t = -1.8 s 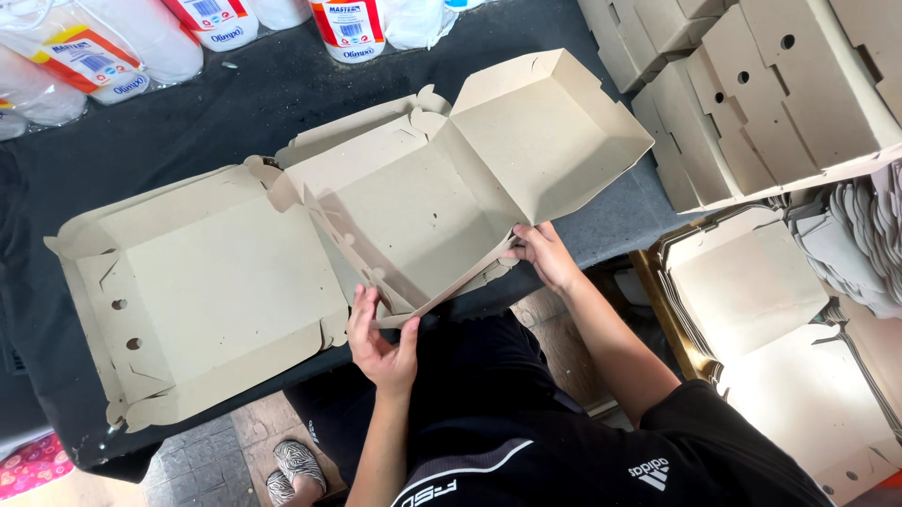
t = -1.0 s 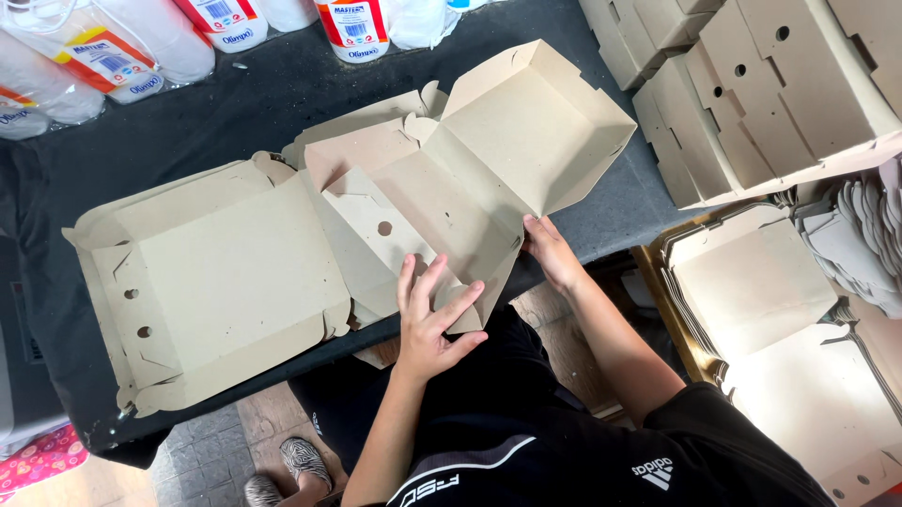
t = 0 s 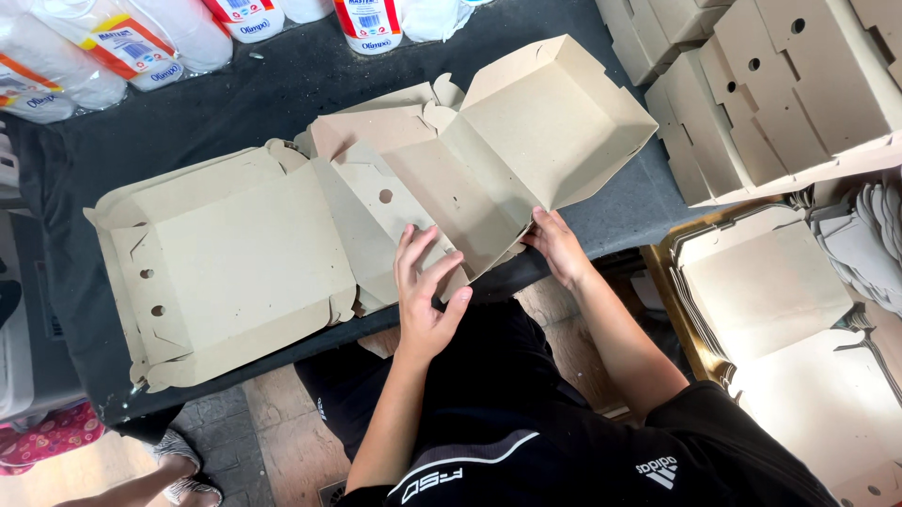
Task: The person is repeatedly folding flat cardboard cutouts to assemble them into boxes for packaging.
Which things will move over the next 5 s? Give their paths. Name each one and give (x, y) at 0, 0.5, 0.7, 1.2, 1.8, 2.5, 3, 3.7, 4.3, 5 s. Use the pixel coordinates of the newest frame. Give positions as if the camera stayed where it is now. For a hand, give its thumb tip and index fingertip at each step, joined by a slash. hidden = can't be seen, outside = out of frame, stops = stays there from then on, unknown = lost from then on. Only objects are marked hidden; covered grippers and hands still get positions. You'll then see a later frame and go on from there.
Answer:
brown cardboard clamshell box: (482, 166) (499, 161) (503, 159) (514, 158) (512, 160) (522, 161) (521, 165) (522, 167) (517, 169) (500, 188)
left hand: (471, 287)/(462, 256) (465, 288)/(451, 269) (457, 283)/(439, 268) (457, 284)/(430, 242) (450, 282)/(427, 262) (334, 184)/(312, 150) (382, 172)/(374, 164) (374, 179)/(372, 158) (378, 187)/(363, 160) (361, 254)/(355, 227)
right hand: (537, 212)/(527, 204) (549, 208)/(540, 200) (551, 207)/(543, 199) (553, 207)/(548, 198) (551, 204)/(545, 206) (565, 210)/(553, 204) (565, 213)/(553, 207) (564, 213)/(554, 206) (555, 212)/(550, 220) (529, 161)/(530, 132)

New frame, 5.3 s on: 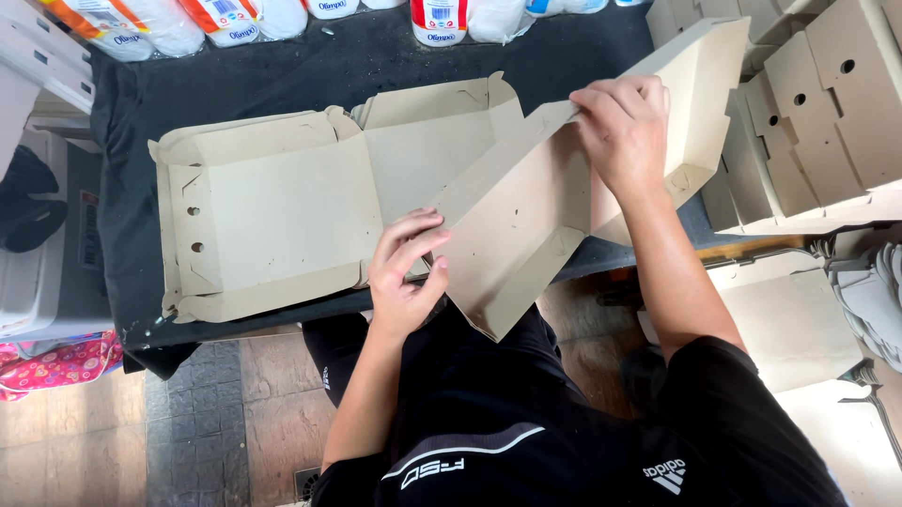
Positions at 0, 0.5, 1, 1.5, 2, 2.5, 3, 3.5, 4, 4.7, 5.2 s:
brown cardboard clamshell box: (581, 176) (581, 181) (587, 182) (599, 185) (620, 191) (617, 197) (624, 202) (604, 203) (599, 217) (564, 228) (595, 215)
left hand: (438, 252)/(445, 236) (446, 269)/(452, 256) (476, 270)/(478, 254) (527, 280)/(536, 265) (555, 285)/(568, 272) (526, 282)/(531, 259) (504, 266)/(495, 235) (493, 247)/(473, 217) (465, 246)/(440, 211) (461, 234)/(409, 151) (506, 225)/(473, 152)
right hand: (578, 105)/(575, 97) (585, 98)/(583, 102) (604, 117)/(584, 125) (598, 138)/(590, 130) (611, 153)/(613, 138) (612, 150)/(612, 141) (748, 128)/(781, 77) (684, 190)/(694, 169) (718, 186)/(750, 176) (721, 234)/(717, 230) (742, 251)/(751, 229)

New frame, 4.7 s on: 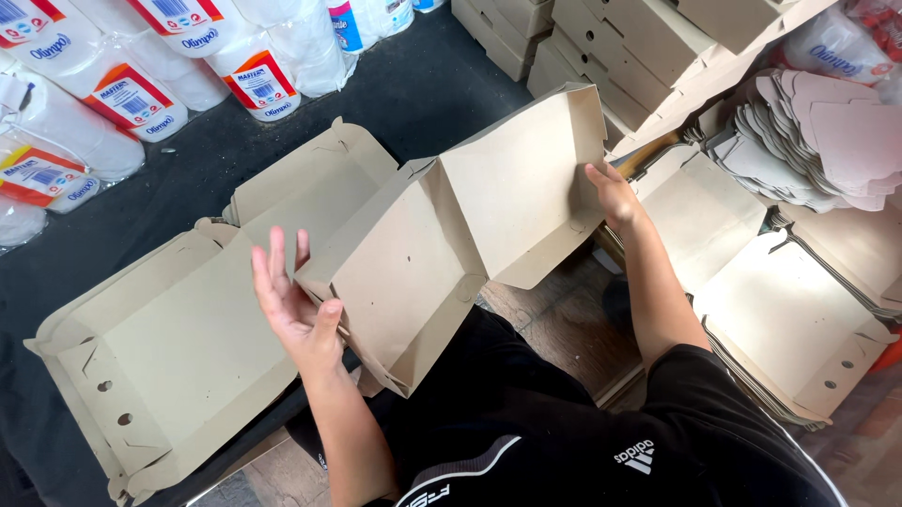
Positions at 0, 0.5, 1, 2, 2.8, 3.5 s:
brown cardboard clamshell box: (458, 232) (466, 215) (535, 202) (558, 201) (557, 205) (496, 172)
left hand: (338, 299)/(250, 250) (381, 269)/(318, 219) (509, 185)/(511, 164) (591, 260)/(595, 211) (611, 290)/(633, 243) (499, 200)/(483, 177)
right hand: (601, 167)/(599, 164) (609, 182)/(608, 159) (564, 251)/(582, 167) (592, 243)/(613, 182) (607, 246)/(622, 190) (553, 267)/(547, 223)

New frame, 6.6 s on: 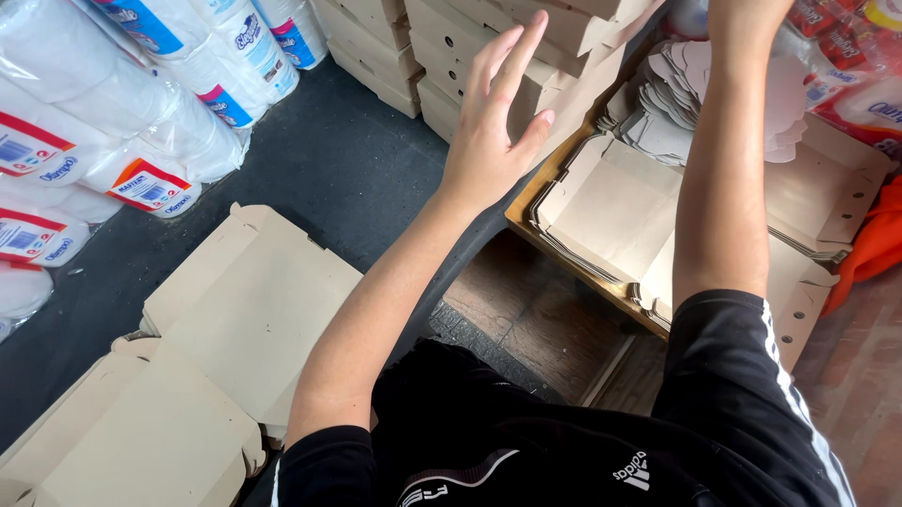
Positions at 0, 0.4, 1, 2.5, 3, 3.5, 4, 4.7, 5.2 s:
brown cardboard clamshell box: (206, 383) (206, 383) (206, 383) (191, 411) (188, 414) (189, 410) (193, 407) (231, 385) (237, 378)
left hand: (546, 109)/(537, 27) (464, 164)/(444, 109) (372, 295)/(367, 264) (273, 386)/(275, 379) (276, 390)/(273, 392) (284, 387)/(282, 388) (303, 393)/(302, 393) (327, 412)/(327, 411) (331, 415)/(327, 411)

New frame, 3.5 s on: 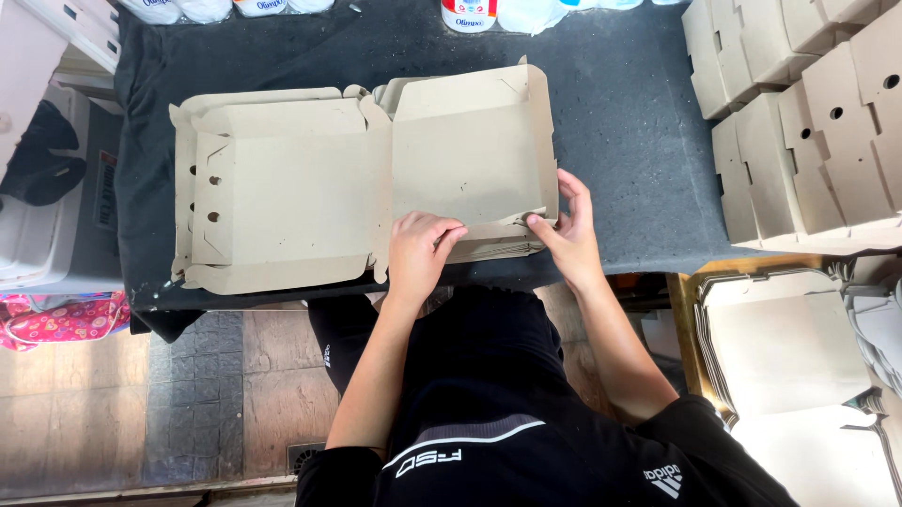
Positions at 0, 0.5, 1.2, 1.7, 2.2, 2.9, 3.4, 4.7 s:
brown cardboard clamshell box: (383, 183) (387, 184) (415, 193) (417, 192) (422, 180) (456, 173) (443, 178) (457, 178)
left hand: (464, 231)/(461, 230) (470, 248)/(469, 247) (474, 278)/(474, 277) (474, 282)/(473, 277) (448, 265)/(450, 261) (471, 290)/(461, 240) (374, 263)/(369, 258) (321, 276)/(295, 271)
right hand: (534, 217)/(563, 171) (543, 205)/(560, 167) (595, 131)/(580, 130) (560, 145)/(562, 140) (581, 167)/(569, 170) (537, 227)/(536, 204) (483, 241)/(481, 214) (474, 236)/(471, 229)

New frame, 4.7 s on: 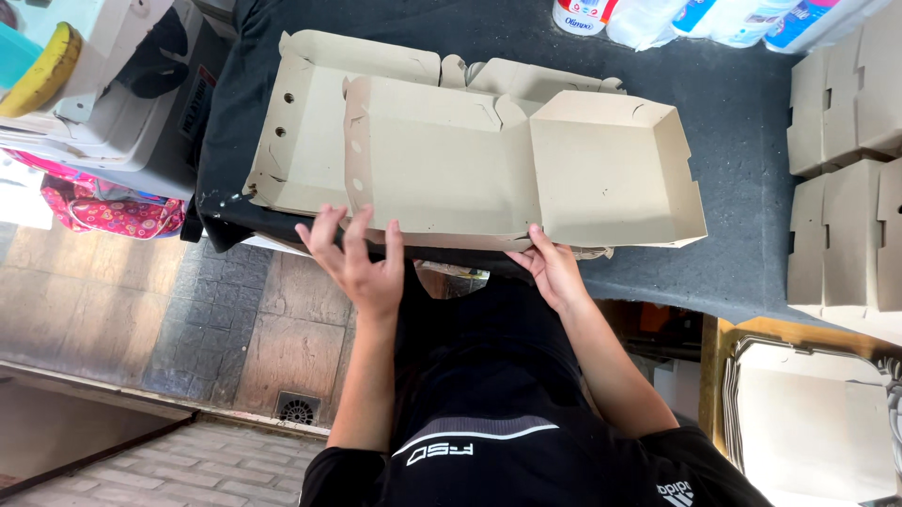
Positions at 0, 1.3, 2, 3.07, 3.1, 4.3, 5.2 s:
brown cardboard clamshell box: (528, 172) (573, 173) (595, 178) (603, 182) (603, 182) (611, 208) (608, 216)
left hand: (392, 221)/(372, 209) (548, 275)/(532, 192) (543, 281)/(525, 198) (526, 247)/(501, 205) (524, 245)/(499, 204) (501, 272)/(482, 226) (506, 261)/(475, 220)
right hand: (533, 230)/(530, 223) (540, 265)/(547, 235) (523, 269)/(524, 257) (530, 262)/(535, 245) (530, 262)/(535, 244) (448, 146)/(443, 132) (484, 154)/(473, 152)

